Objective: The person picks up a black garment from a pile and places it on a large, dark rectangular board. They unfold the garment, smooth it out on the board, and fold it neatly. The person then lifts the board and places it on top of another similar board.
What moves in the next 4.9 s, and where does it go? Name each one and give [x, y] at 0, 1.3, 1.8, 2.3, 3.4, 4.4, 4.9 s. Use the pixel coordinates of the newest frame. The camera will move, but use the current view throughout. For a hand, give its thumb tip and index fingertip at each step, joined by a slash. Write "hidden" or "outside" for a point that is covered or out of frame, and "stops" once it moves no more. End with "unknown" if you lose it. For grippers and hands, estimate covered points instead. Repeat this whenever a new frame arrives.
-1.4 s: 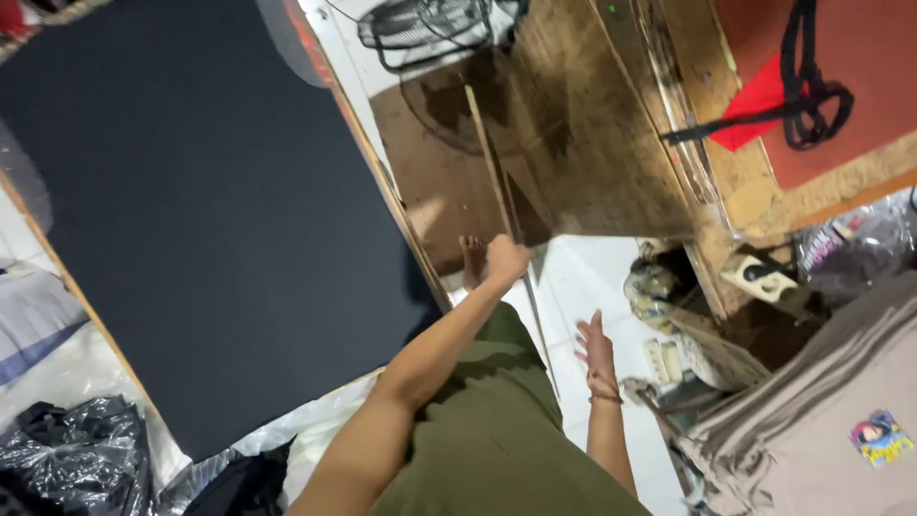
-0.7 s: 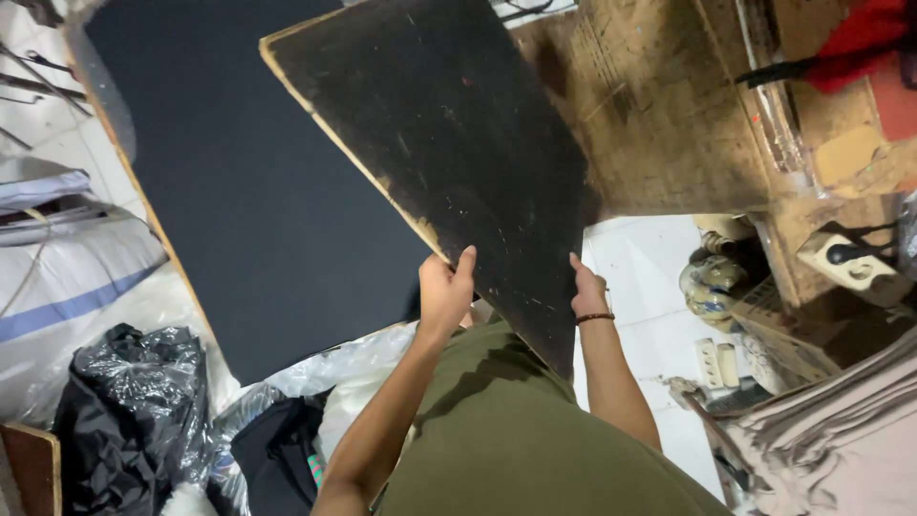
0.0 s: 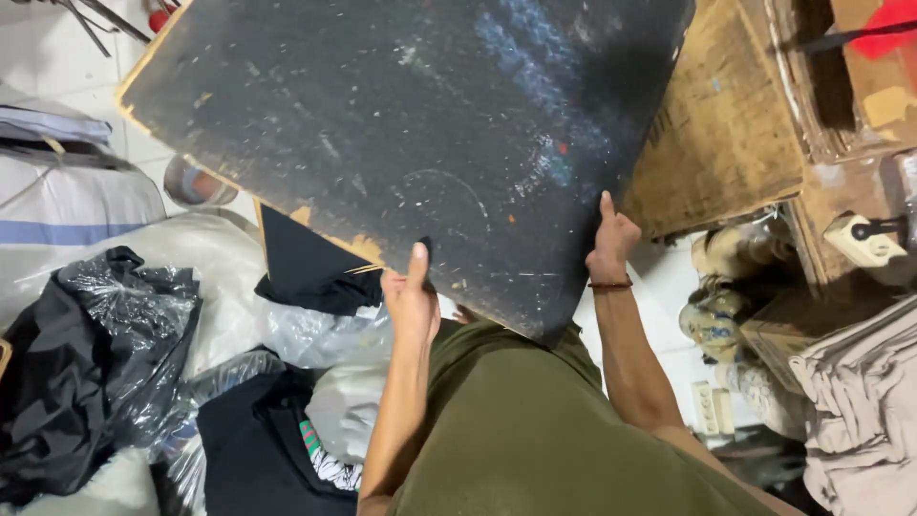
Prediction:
dark paint-speckled rectangular board: [444, 129] outside [465, 13] [521, 34] [392, 76] [389, 84] [386, 64]
left hand: [420, 259]/[421, 256] [249, 186]/[223, 175] [390, 137]/[363, 118] [284, 105]/[267, 115] [263, 110]/[246, 130] [269, 113]/[243, 125] [240, 171]/[251, 195]

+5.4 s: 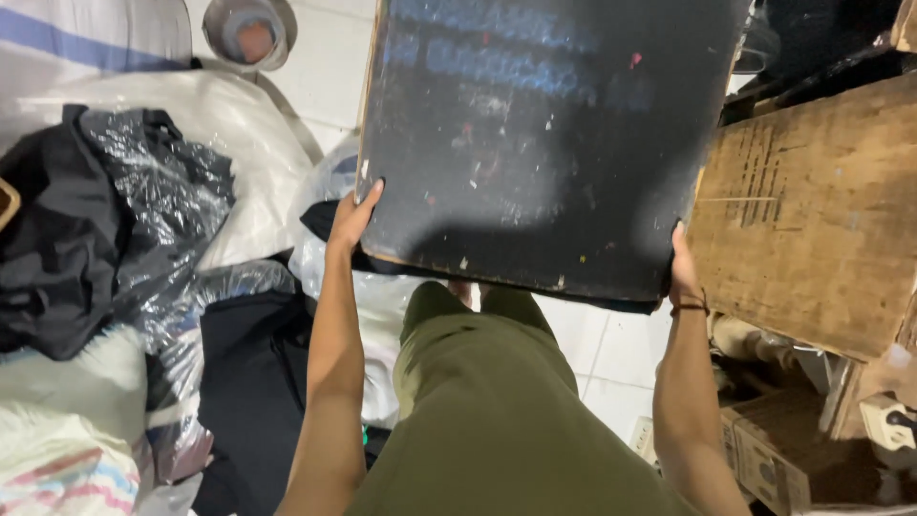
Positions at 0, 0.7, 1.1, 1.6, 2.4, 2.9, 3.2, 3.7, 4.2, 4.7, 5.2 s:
dark paint-speckled rectangular board: [542, 115] [534, 84] [540, 58] [559, 20] [537, 77] [549, 70] [532, 43] [548, 29] [547, 51] [522, 96] [522, 96]
black garment: [255, 401] [255, 401] [255, 401] [255, 401] [255, 401] [255, 401] [255, 401] [255, 401] [255, 401] [280, 504] outside
left hand: [395, 177]/[368, 190] [323, 72]/[334, 105] outside outside [354, 149]/[359, 172] [368, 144]/[346, 175] [369, 137]/[347, 174] [511, 167]/[462, 159] [478, 305]/[462, 296] [366, 435]/[358, 454] [380, 465]/[373, 473]
right hand: [673, 214]/[659, 220] [716, 160]/[683, 183] outside outside [695, 188]/[664, 196] [673, 214]/[651, 234] [679, 211]/[649, 239] [684, 202]/[666, 226] [586, 230]/[599, 190] [565, 229]/[586, 201] [543, 218]/[573, 195]

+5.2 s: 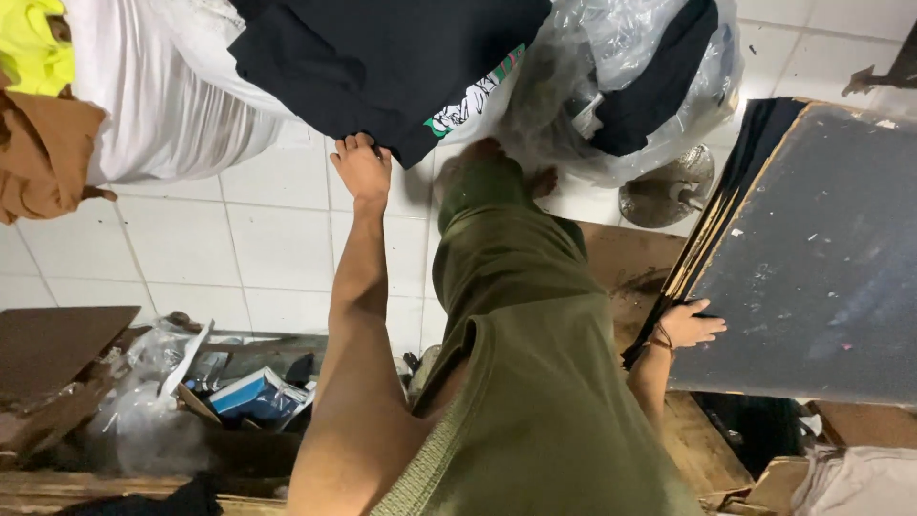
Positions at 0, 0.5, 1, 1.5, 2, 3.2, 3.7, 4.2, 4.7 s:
black garment: [387, 64] [365, 101] [368, 107] [370, 98] [370, 91] outside outside outside outside
left hand: [379, 149]/[370, 143] [374, 146]/[378, 145] [388, 146]/[385, 145] [386, 142]/[382, 142] [376, 124]/[384, 151] [774, 427]/[819, 388] outside [875, 399]/outside outside
right hand: [708, 298]/[727, 319] [714, 299]/[729, 322] [718, 300]/[733, 321] [712, 300]/[729, 320] [653, 217]/[661, 212] [752, 344]/[746, 353] outside/[916, 459] [912, 479]/outside outside

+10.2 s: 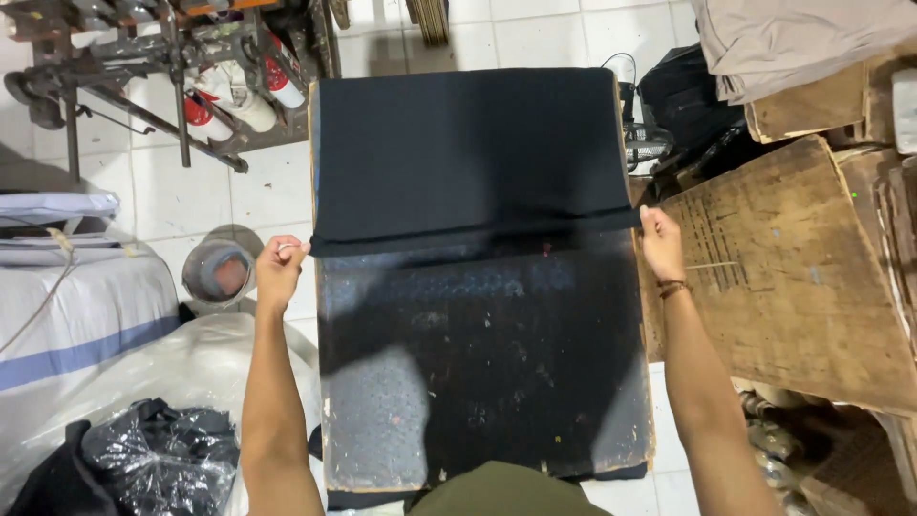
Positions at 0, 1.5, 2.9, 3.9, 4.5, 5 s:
black garment: [473, 161] [476, 236] [483, 289] [485, 314] [484, 320] [485, 325]
left hand: [305, 244]/[298, 243] [316, 377]/[306, 375] [318, 438]/[308, 433] [318, 469]/[307, 464] [317, 479]/[307, 473] [317, 484]/[307, 477]
right hand: [647, 205]/[635, 215] [660, 330]/[645, 337] [667, 394]/[652, 404] [667, 425]/[653, 435] [667, 439]/[653, 451] [667, 446]/[653, 458]

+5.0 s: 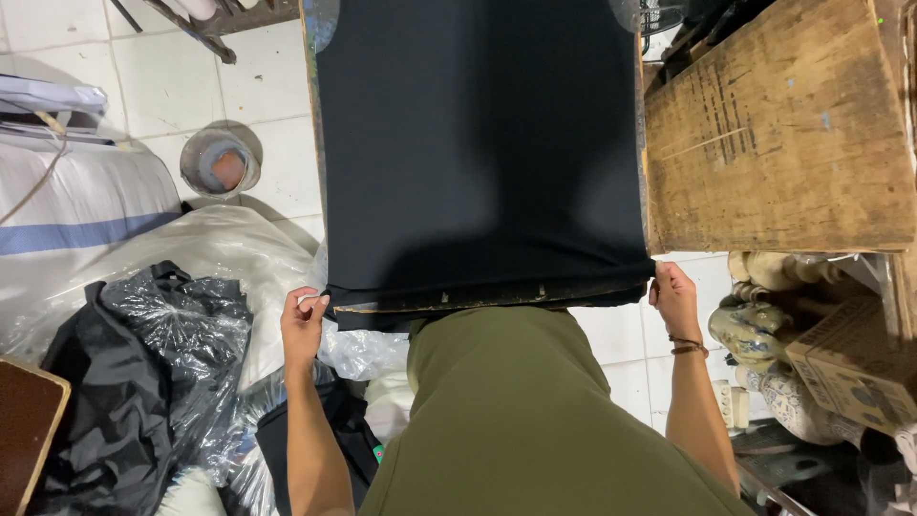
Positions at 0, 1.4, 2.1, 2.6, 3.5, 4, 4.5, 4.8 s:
black garment: [484, 143] [483, 209] [482, 228] [484, 233] [481, 203] [495, 218] [511, 229] [526, 242]
left hand: [326, 298]/[316, 294] [350, 318]/[335, 305] [394, 328]/[385, 318] [480, 314]/[471, 316] [606, 254]/[599, 221] [633, 296]/[617, 282] [636, 281]/[621, 301] [625, 293]/[630, 307]
right hand: [662, 263]/[647, 276] [642, 287]/[659, 296] [612, 299]/[608, 287] [539, 308]/[542, 306] [668, 258]/[666, 254] [643, 195]/[650, 201] [644, 197]/[649, 197] [630, 199]/[629, 205]

